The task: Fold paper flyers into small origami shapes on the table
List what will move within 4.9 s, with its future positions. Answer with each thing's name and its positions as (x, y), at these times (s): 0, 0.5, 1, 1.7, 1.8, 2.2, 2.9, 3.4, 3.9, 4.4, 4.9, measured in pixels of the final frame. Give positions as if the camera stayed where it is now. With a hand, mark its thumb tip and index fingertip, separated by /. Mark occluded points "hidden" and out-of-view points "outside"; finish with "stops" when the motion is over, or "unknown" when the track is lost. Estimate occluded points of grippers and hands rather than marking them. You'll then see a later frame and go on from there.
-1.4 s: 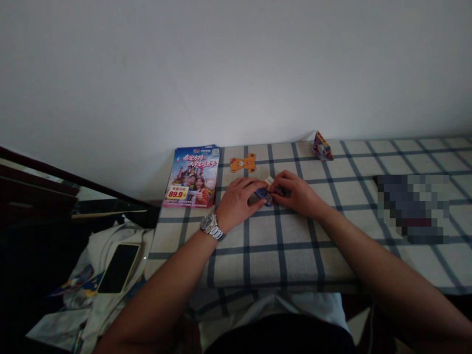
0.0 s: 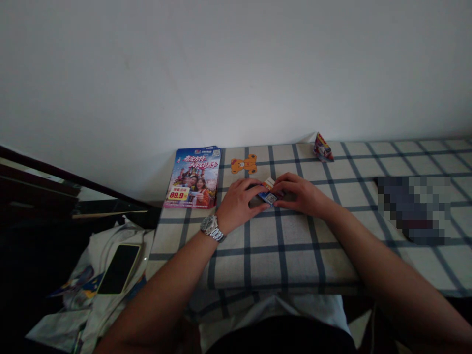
left hand: (267, 205)/(269, 191) (266, 198)/(267, 186) (258, 187)/(261, 181) (263, 197)/(265, 185) (263, 197)/(264, 186) (263, 197)/(259, 190) (260, 193)/(267, 183) (259, 194)/(264, 185) (258, 194)/(260, 186) (257, 191)/(257, 186) (259, 194)/(259, 194)
right hand: (276, 205)/(271, 195) (277, 201)/(269, 193) (280, 188)/(277, 191) (277, 187)/(271, 179) (277, 187)/(271, 179) (272, 196)/(269, 184) (272, 198)/(266, 187) (271, 199)/(266, 192) (272, 202)/(266, 193) (275, 196)/(267, 189) (281, 188)/(270, 183)

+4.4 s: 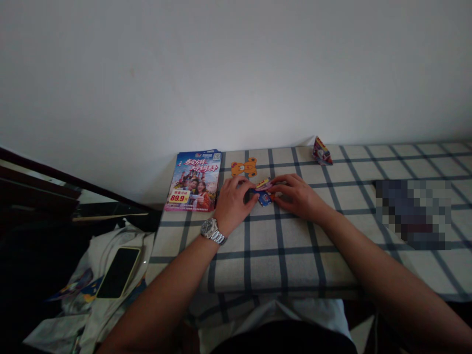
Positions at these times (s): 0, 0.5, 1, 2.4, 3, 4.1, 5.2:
left hand: (257, 194)/(257, 189) (259, 197)/(259, 197) (258, 197)/(258, 197) (262, 198)/(267, 193) (262, 198)/(268, 192) (263, 197)/(267, 191) (259, 198)/(261, 197)
right hand: (275, 199)/(267, 192) (281, 191)/(270, 185) (275, 199)/(269, 191) (279, 202)/(268, 198) (279, 200)/(268, 195) (273, 196)/(268, 193) (270, 198)/(272, 198)

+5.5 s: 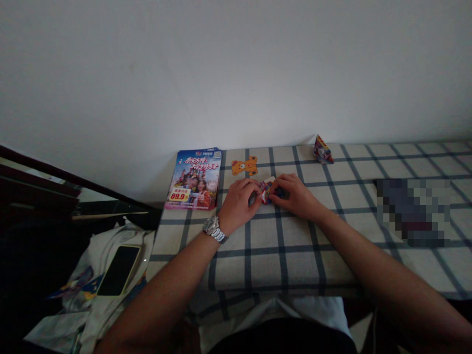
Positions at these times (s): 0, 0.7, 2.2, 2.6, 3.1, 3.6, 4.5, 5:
left hand: (259, 196)/(261, 196) (259, 196)/(261, 196) (259, 196)/(260, 197) (259, 196)/(260, 196) (259, 196)/(260, 197) (259, 196)/(260, 196) (266, 202)/(263, 195) (266, 203)/(264, 192)

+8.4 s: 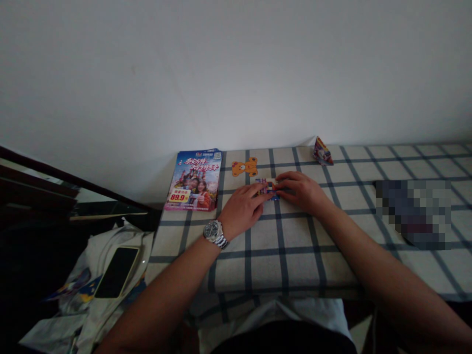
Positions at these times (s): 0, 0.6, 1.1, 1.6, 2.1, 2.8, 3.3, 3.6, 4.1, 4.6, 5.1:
colorful partly folded paper flyer: (268, 189) (268, 189) (268, 189) (268, 189) (268, 189) (268, 190) (268, 189) (267, 191) (266, 196) stops
left hand: (261, 205)/(275, 195) (261, 205)/(275, 195) (261, 205)/(275, 194) (261, 205)/(275, 194) (262, 203)/(274, 195) (261, 201)/(273, 194) (263, 199)/(266, 193) (264, 196)/(264, 193) (261, 189)/(261, 186) (260, 188)/(258, 192) (263, 193)/(264, 183)
right hand: (278, 191)/(274, 189) (280, 197)/(274, 190) (278, 191)/(274, 189) (278, 191)/(274, 188) (275, 201)/(272, 188) (276, 201)/(272, 195) (278, 196)/(274, 195) (280, 196)/(276, 192) (278, 192)/(277, 193) stops

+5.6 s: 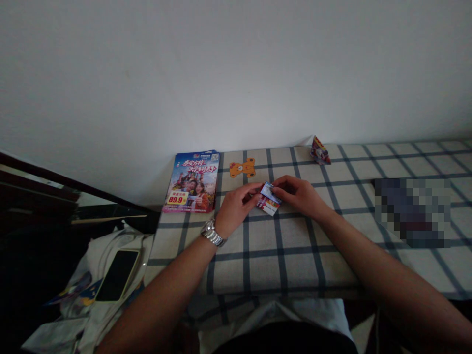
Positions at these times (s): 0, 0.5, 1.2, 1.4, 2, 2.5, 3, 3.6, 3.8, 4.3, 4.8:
colorful partly folded paper flyer: (269, 199) (270, 199) (270, 200) (271, 200) (267, 194) (262, 189) (264, 192) (263, 192) (264, 193) (266, 195) (266, 197)
left hand: (261, 196)/(265, 186) (262, 195)/(267, 187) (267, 204)/(269, 202) (271, 210)/(273, 208) (267, 204)/(270, 198) (261, 202)/(264, 191) (260, 202)/(265, 195) (261, 199)/(265, 196) (261, 199)/(265, 196) (262, 203)/(264, 199) (260, 197)/(261, 194)
right hand: (273, 191)/(272, 188) (274, 190)/(275, 189) (275, 192)/(272, 187) (274, 193)/(269, 188) (277, 190)/(275, 190) (275, 200)/(272, 200) (275, 199)/(268, 196) (275, 201)/(267, 199) (273, 203)/(268, 199) (274, 200)/(271, 200) (275, 194)/(274, 195)

